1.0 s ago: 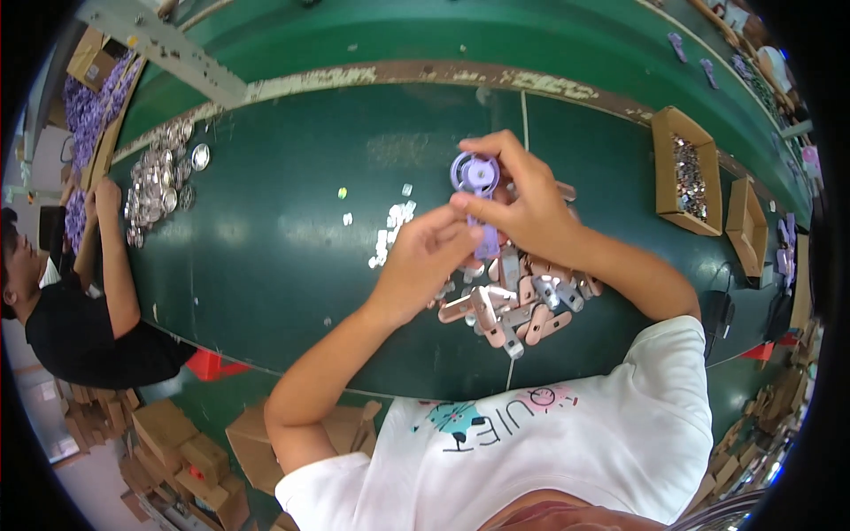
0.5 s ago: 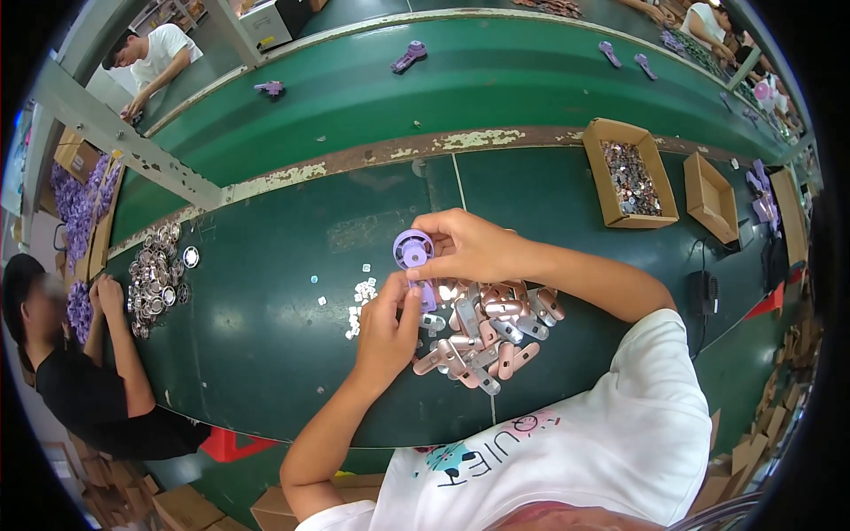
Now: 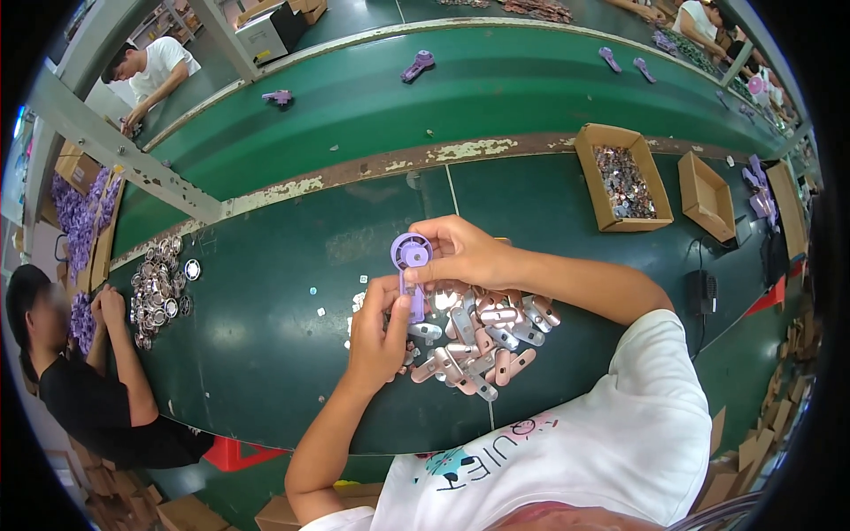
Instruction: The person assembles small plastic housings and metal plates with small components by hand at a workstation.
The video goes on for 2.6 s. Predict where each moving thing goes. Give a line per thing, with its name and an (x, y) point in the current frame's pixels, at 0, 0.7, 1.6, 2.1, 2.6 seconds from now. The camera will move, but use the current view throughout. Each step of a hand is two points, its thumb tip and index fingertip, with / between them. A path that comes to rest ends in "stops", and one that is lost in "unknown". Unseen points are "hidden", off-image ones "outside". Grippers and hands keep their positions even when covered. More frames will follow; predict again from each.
purple plastic fan housing: (413, 272) (413, 263) (411, 272) (396, 258) (390, 261)
purple plastic fan housing: (418, 65) (418, 65) (458, 49) (423, 91) (354, 188)
purple plastic fan housing: (278, 97) (278, 97) (278, 97) (325, 82) (330, 239)
left hand: (405, 294)/(408, 282) (422, 321)/(413, 325) (411, 291)/(408, 299) (401, 274)/(403, 281) (396, 280)/(394, 264)
right hand: (406, 280)/(407, 267) (410, 259)/(404, 251) (435, 64)/(443, 50) (343, 82)/(360, 72) (358, 226)/(348, 199)

